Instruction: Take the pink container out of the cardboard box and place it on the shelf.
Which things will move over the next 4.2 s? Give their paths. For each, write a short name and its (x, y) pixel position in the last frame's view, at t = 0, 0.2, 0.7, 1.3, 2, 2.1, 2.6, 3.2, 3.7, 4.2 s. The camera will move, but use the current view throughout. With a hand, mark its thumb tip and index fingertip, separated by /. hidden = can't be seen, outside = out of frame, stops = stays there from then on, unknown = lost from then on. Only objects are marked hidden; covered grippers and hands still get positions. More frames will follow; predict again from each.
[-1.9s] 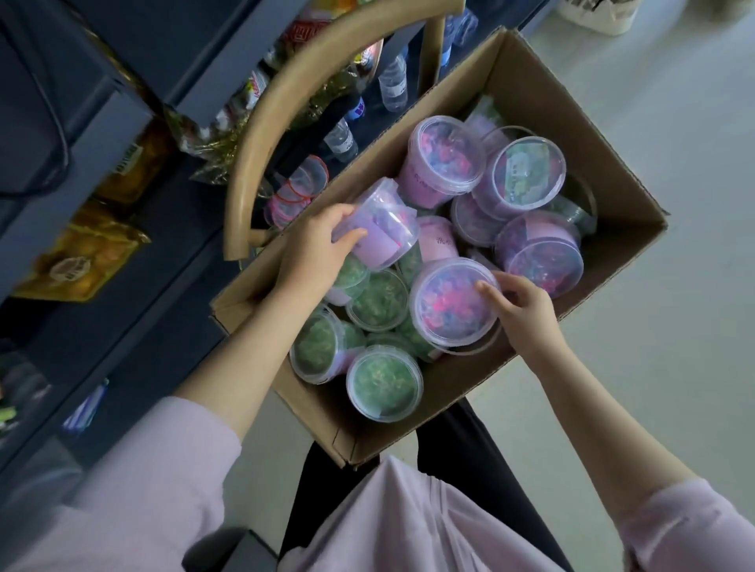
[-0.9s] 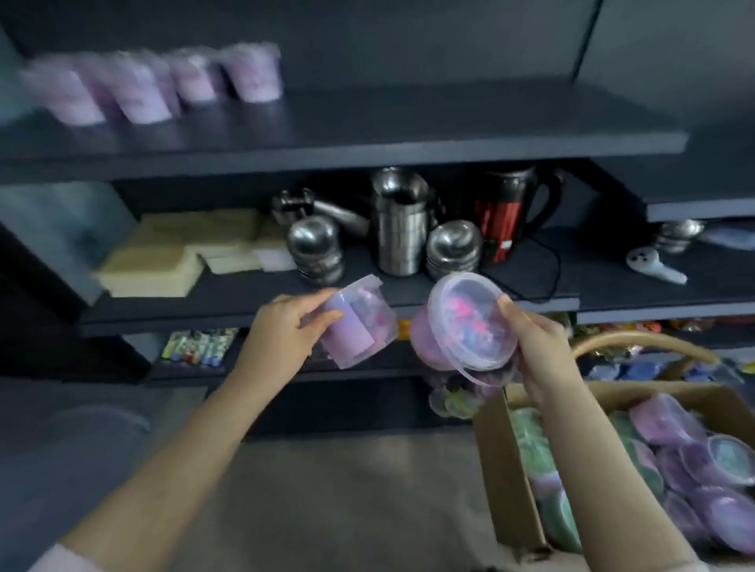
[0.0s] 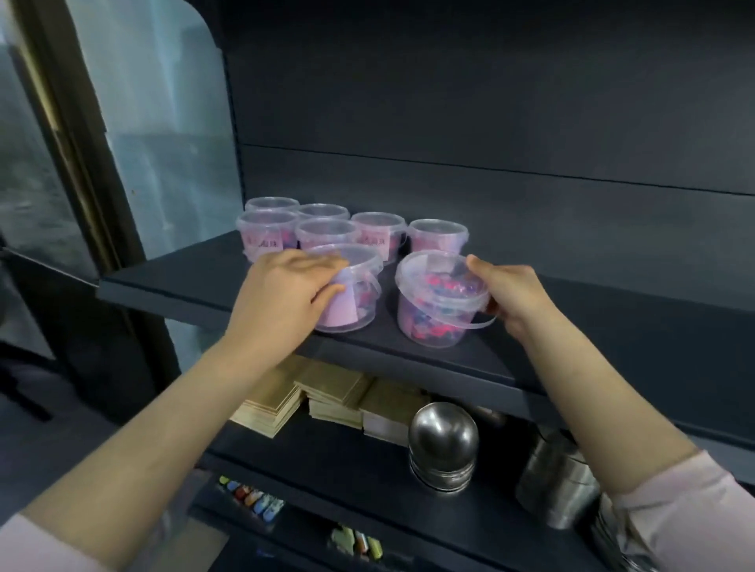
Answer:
pink laundry pod tub: (343, 289) (331, 278) (301, 267) (292, 263) (297, 265) (299, 266) (348, 281) (452, 264) (448, 262) (430, 256)
pink laundry pod tub: (439, 298) (420, 288) (397, 272) (379, 264) (380, 255) (378, 253) (348, 237) (397, 254) (395, 255) (383, 252)
left hand: (333, 290)/(335, 267) (327, 284)/(331, 262) (292, 272)/(303, 252) (291, 267)/(293, 227) (288, 256)/(300, 228) (290, 258)/(301, 229) (313, 299)/(338, 267) (395, 260)/(399, 249) (395, 256)/(400, 240) (391, 251)/(399, 238)
right hand: (465, 259)/(463, 281) (443, 247)/(440, 257) (413, 244)/(414, 253) (395, 251)/(402, 254) (396, 242)/(396, 250) (391, 240)/(391, 233) (359, 278)/(402, 275) (461, 266)/(474, 260) (458, 261)/(466, 248) (459, 260)/(468, 244)

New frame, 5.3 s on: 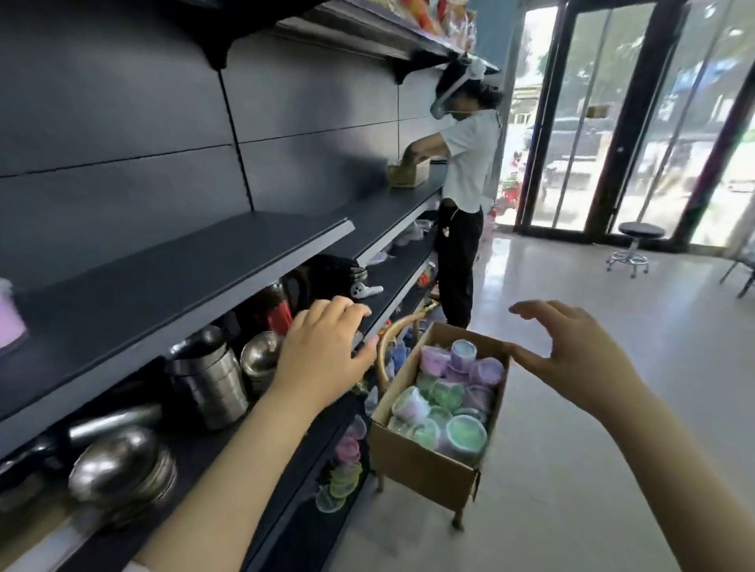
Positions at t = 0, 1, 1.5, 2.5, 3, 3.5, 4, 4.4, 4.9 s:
pink laundry pod tub: (434, 361) (434, 361) (434, 361) (436, 362) (437, 369) (392, 389) (247, 410) (63, 455) outside
pink laundry pod tub: (462, 355) (462, 355) (462, 355) (466, 353) (466, 345) (428, 338) (293, 322) (160, 335) outside
left hand: (373, 335)/(364, 314) (449, 357)/(442, 349) (444, 341)/(433, 335) (436, 344)/(429, 355) (434, 357)/(427, 361) (394, 383)/(391, 388) (260, 423)/(246, 437) (53, 484)/(29, 514) outside
right hand: (506, 347)/(511, 312) (535, 355)/(537, 343) (500, 341)/(503, 334) (464, 346)/(469, 342) (471, 340)/(471, 335) (443, 331)/(438, 327) (327, 297)/(306, 314) (190, 325)/(175, 294) outside

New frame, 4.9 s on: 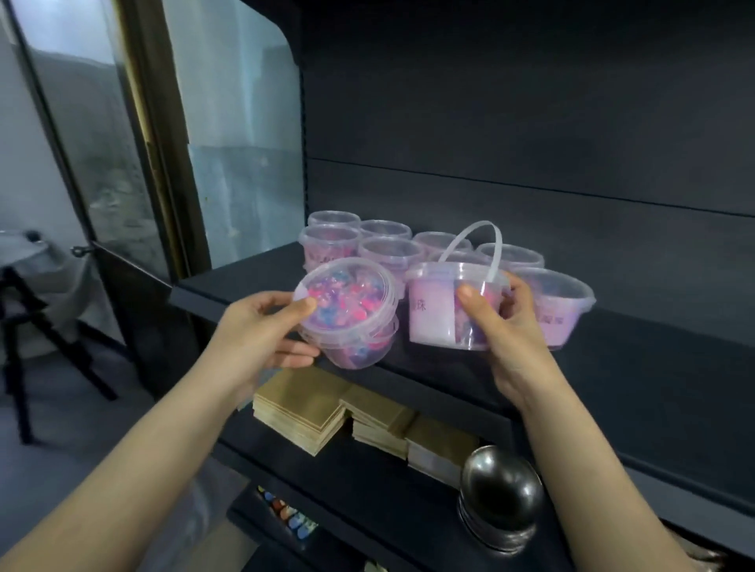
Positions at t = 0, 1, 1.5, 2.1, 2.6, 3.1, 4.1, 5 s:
pink laundry pod tub: (348, 311) (260, 263) (235, 255) (228, 252) (233, 251) (239, 252) hidden hidden
pink laundry pod tub: (455, 305) (371, 306) (333, 293) (332, 284) (342, 287) (334, 284) (325, 275) (325, 275)
left hand: (318, 298)/(311, 300) (257, 248)/(277, 249) (229, 239)/(254, 240) (224, 253)/(246, 244) (229, 249)/(246, 234) (232, 249)/(252, 239) (572, 571)/(599, 493) outside
right hand: (457, 291)/(481, 267) (394, 275)/(387, 277) (320, 271)/(332, 263) (309, 280)/(313, 263) (324, 283)/(322, 270) (302, 275)/(311, 259) outside unknown

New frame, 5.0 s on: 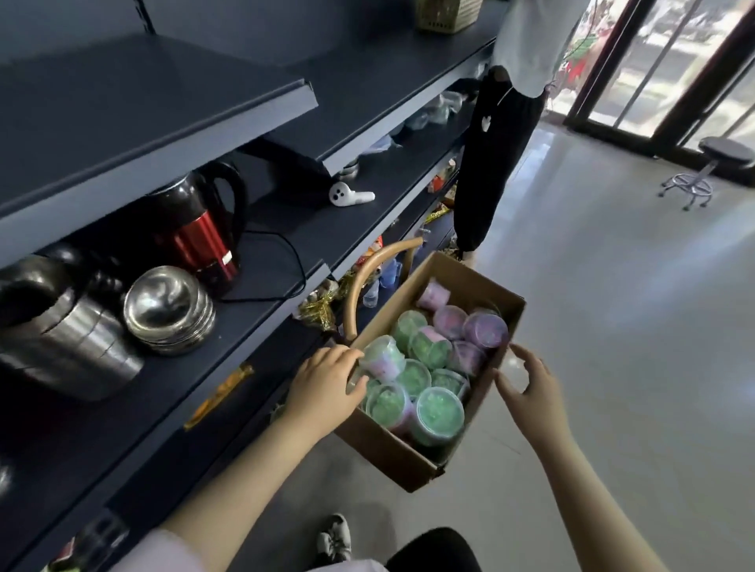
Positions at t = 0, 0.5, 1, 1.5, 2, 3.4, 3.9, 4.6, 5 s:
pink laundry pod tub: (451, 322) (451, 322) (451, 322) (451, 323) (432, 298) hidden hidden hidden hidden
pink laundry pod tub: (485, 329) (485, 329) (482, 325) (481, 332) (481, 313) hidden hidden hidden hidden
left hand: (365, 375)/(362, 353) (419, 304)/(410, 297) (445, 316)/(433, 310) (443, 317)/(435, 317) (421, 300)/(417, 299) unknown
right hand: (494, 375)/(508, 348) (502, 315)/(511, 301) (476, 314)/(484, 303) (476, 321)/(483, 309) (475, 320)/(486, 295) unknown

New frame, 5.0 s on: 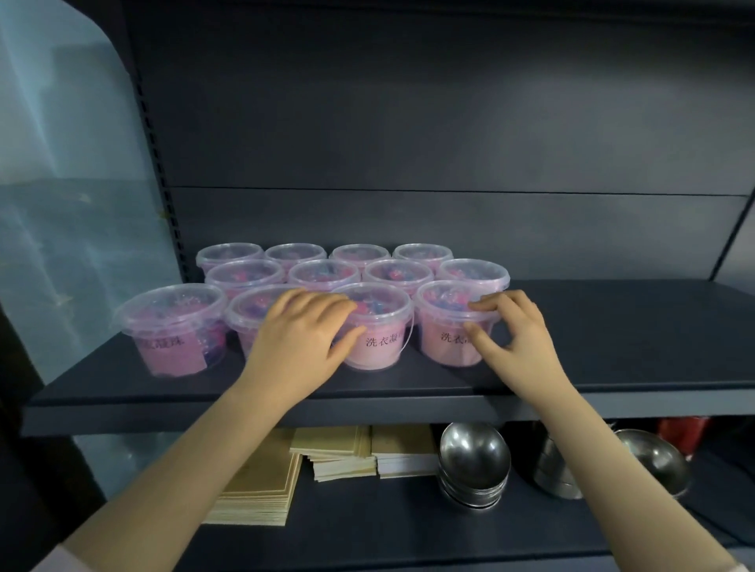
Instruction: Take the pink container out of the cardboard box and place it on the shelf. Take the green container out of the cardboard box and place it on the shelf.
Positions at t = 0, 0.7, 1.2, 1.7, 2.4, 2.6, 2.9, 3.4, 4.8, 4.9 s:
left hand: (355, 329)/(345, 311) (353, 326)/(343, 316) (426, 312)/(432, 279) outside outside outside outside outside outside outside
right hand: (465, 330)/(468, 314) (479, 327)/(481, 315) (559, 315)/(550, 282) outside outside outside outside outside outside outside

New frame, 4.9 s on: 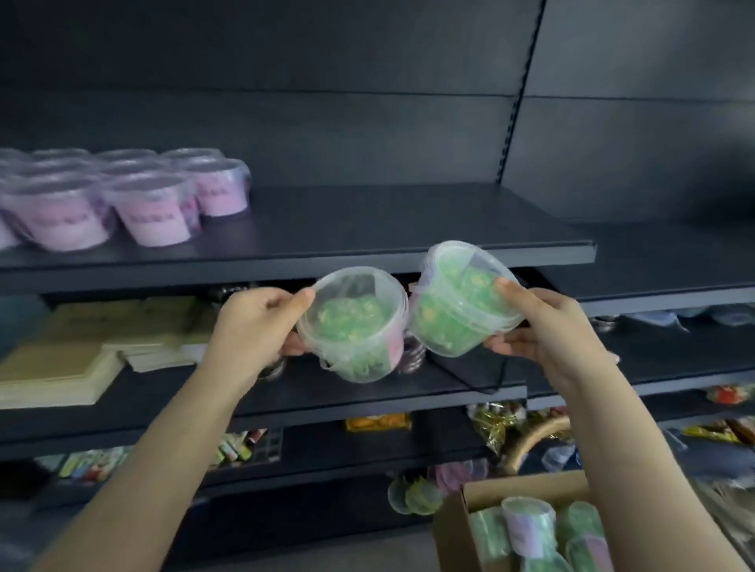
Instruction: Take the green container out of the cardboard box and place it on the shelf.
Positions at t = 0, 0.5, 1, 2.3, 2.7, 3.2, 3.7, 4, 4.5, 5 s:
green laundry pod tub: (356, 323) (280, 238) (290, 224) (288, 181) (289, 182) (297, 177) (297, 173) (297, 173) (297, 173) hidden
green laundry pod tub: (465, 298) (349, 222) (343, 194) (341, 169) (337, 166) (334, 163) (329, 167) (329, 167) (329, 167) hidden
left hand: (311, 290)/(312, 314) (227, 179)/(214, 215) (294, 167)/(293, 175) (276, 167)/(280, 156) (277, 168)/(280, 158) (285, 168)/(281, 153) (260, 207)/(258, 175) (277, 380)/(283, 343) (401, 511)/(410, 474) (535, 563)/(530, 527)
right hand: (498, 280)/(494, 306) (372, 190)/(388, 225) (360, 172)/(369, 173) (337, 167)/(344, 157) (337, 160)/(340, 158) (337, 159)/(342, 145) (363, 231)/(384, 210) (375, 415)/(403, 390) outside outside

